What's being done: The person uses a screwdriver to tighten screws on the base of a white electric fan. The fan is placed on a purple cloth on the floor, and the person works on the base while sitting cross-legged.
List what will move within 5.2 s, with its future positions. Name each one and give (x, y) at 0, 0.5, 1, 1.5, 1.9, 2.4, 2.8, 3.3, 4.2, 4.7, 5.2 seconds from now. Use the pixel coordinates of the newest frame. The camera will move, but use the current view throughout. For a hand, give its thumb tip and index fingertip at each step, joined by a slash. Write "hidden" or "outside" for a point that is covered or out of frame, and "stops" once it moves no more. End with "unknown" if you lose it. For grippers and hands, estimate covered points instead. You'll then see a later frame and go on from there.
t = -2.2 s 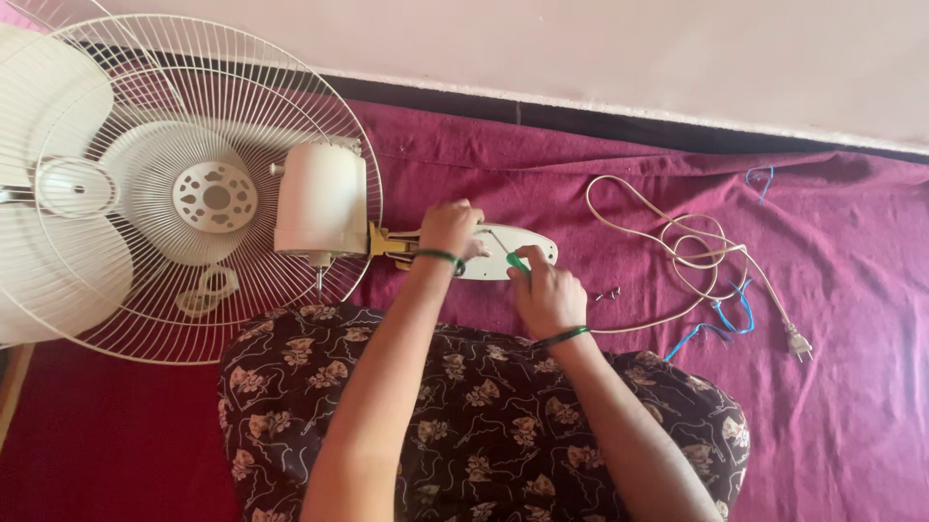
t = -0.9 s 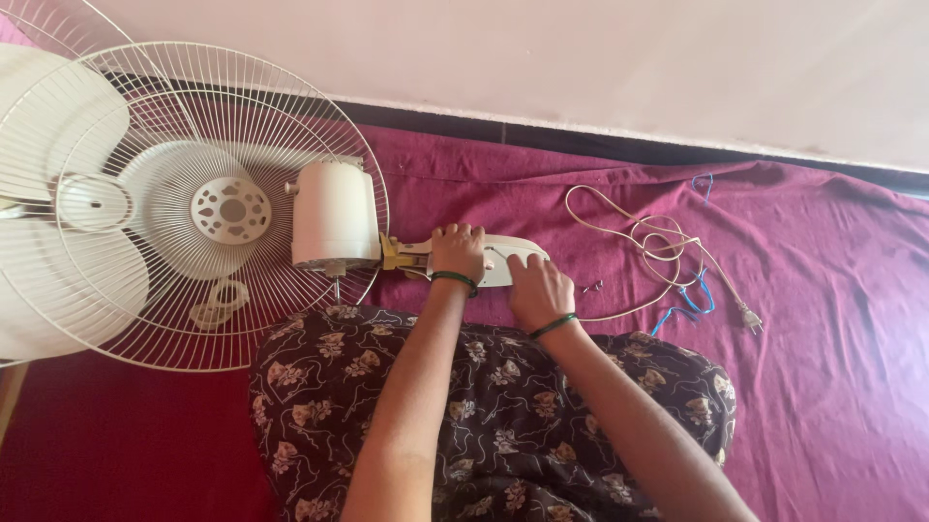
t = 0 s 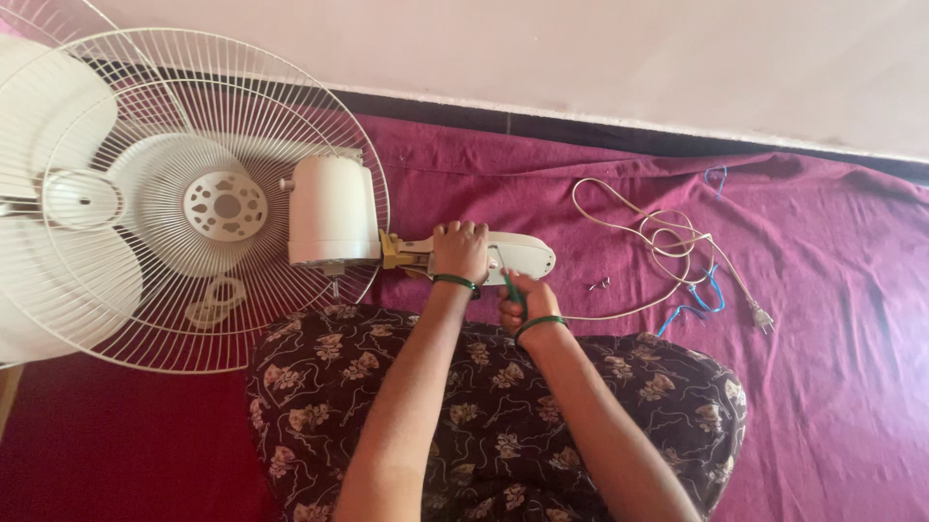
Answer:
green-handled screwdriver: (509, 283) (506, 258) (507, 285) (507, 259) (510, 273) (505, 261) (511, 271) (515, 285) (517, 281) (508, 277) (502, 262)

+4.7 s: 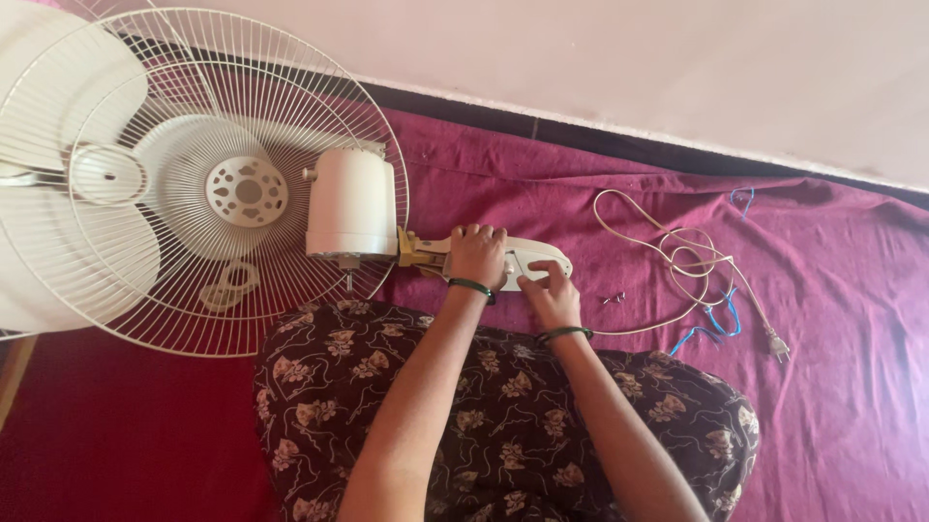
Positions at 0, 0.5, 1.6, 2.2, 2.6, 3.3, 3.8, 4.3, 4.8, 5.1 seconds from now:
green-handled screwdriver: (527, 278) (521, 263) (519, 261) (532, 286) (520, 262) (523, 274) (533, 291) (660, 270) (670, 244) (667, 243)
small metal screw: (512, 251) (511, 248) (509, 251) (510, 248) (509, 253) (509, 250) (510, 251) (521, 245) (532, 239) (532, 239)
small metal screw: (607, 302) (607, 302) (607, 302) (607, 302) (607, 302) (607, 302) (607, 302) (607, 302) (576, 298) (557, 295)
left hand: (507, 259)/(500, 234) (504, 259)/(498, 232) (507, 260)/(499, 236) (501, 248)/(498, 231) (506, 264)/(498, 239) (503, 262)/(498, 234) (504, 264)/(495, 237) (510, 261)/(511, 226) (606, 289)/(606, 289) (613, 299)/(611, 298)
right hand: (524, 279)/(528, 270) (524, 284)/(525, 260) (530, 287)/(526, 255) (533, 270)/(515, 263) (524, 284)/(523, 257) (518, 272)/(516, 255) (526, 270)/(513, 261) (663, 252)/(651, 233) (682, 226)/(667, 206) (678, 224)/(664, 205)

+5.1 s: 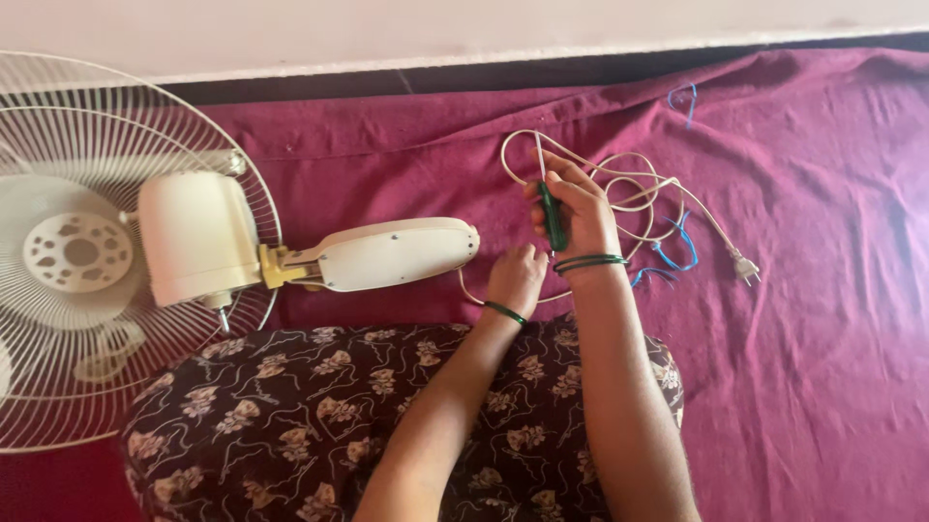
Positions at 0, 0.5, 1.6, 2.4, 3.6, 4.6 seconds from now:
green-handled screwdriver: (549, 200) (523, 227) (466, 260) (463, 258) (421, 297) (427, 298)
small metal screw: (465, 277) (422, 284) hidden hidden (412, 278) (407, 282)
left hand: (539, 263)/(538, 262) (422, 289)/(420, 279) (413, 279)/(403, 274) stops
right hand: (553, 175)/(537, 154) (514, 218)/(501, 200) (454, 251)/(448, 243) (452, 252)/(446, 244) (430, 306)/(424, 290) (425, 300)/(424, 291)

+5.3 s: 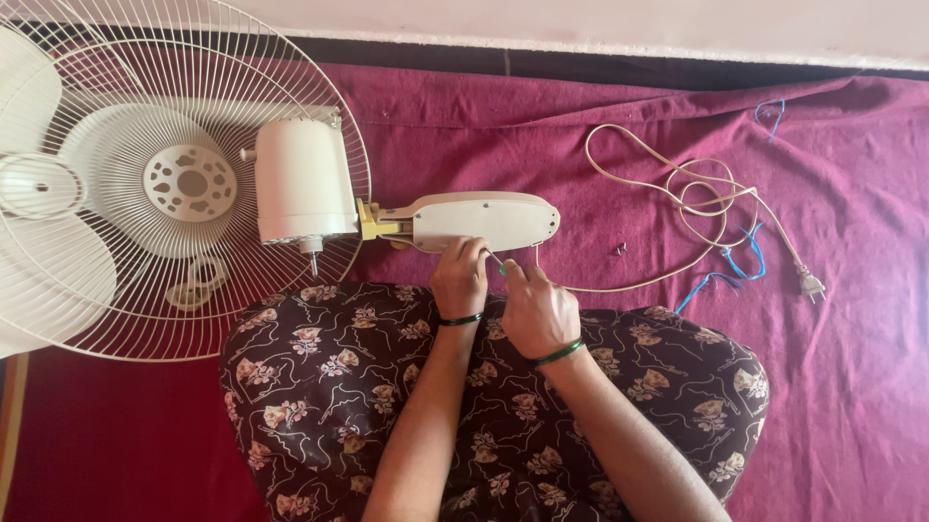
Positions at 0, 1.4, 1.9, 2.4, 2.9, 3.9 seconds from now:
right hand: (513, 283)/(512, 261) (505, 278)/(517, 275) (509, 280)/(518, 279) (503, 296)/(512, 272) (501, 288)/(518, 279) (508, 305)/(508, 281)

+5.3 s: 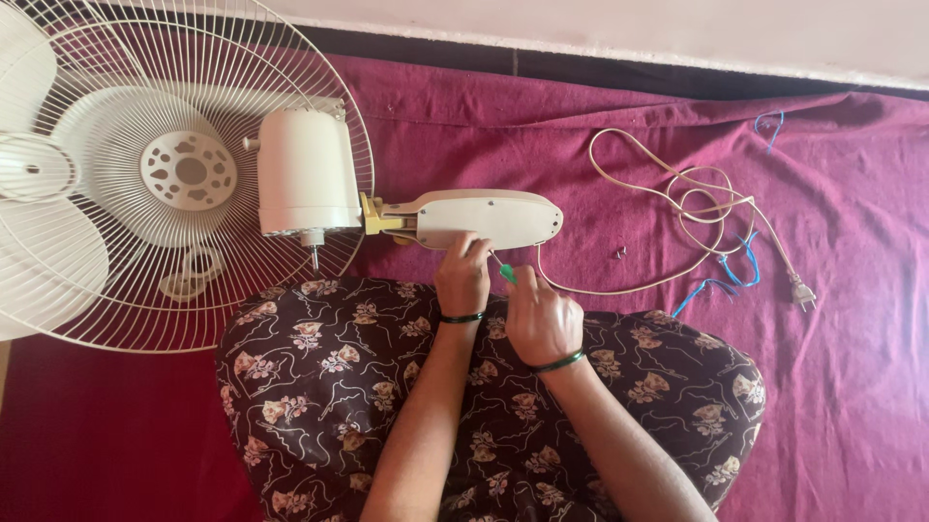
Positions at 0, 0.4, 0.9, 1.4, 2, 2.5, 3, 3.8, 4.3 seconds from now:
left hand: (483, 249)/(489, 244) (485, 250)/(487, 244) (489, 254)/(490, 246) (494, 261)/(501, 263) (497, 254)/(504, 258) (500, 253)/(511, 258) (501, 255)/(509, 251) (503, 257)/(510, 254) (496, 252)/(510, 253)

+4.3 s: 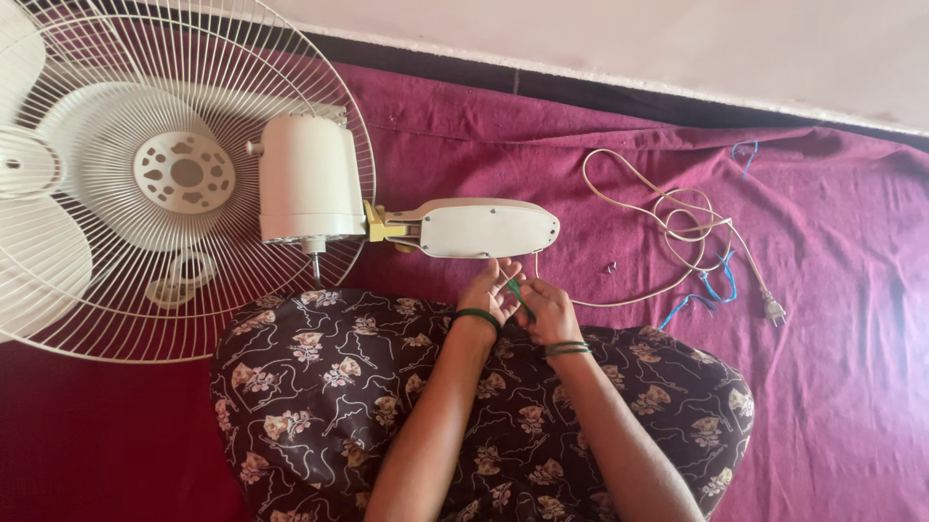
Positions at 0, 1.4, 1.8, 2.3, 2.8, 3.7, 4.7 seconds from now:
green-handled screwdriver: (515, 289) (515, 285) (517, 287) (522, 273) (507, 274) (500, 263) (505, 275)
left hand: (495, 262)/(507, 264) (508, 267)/(507, 258) (506, 264)/(508, 260) (479, 256)/(469, 182) (473, 256)/(475, 191) stops
right hand: (526, 287)/(514, 292) (526, 290)/(523, 279) (519, 295)/(522, 277) (530, 288)/(519, 258) (513, 297)/(513, 266) (510, 285)/(504, 258) (498, 285)/(502, 264)

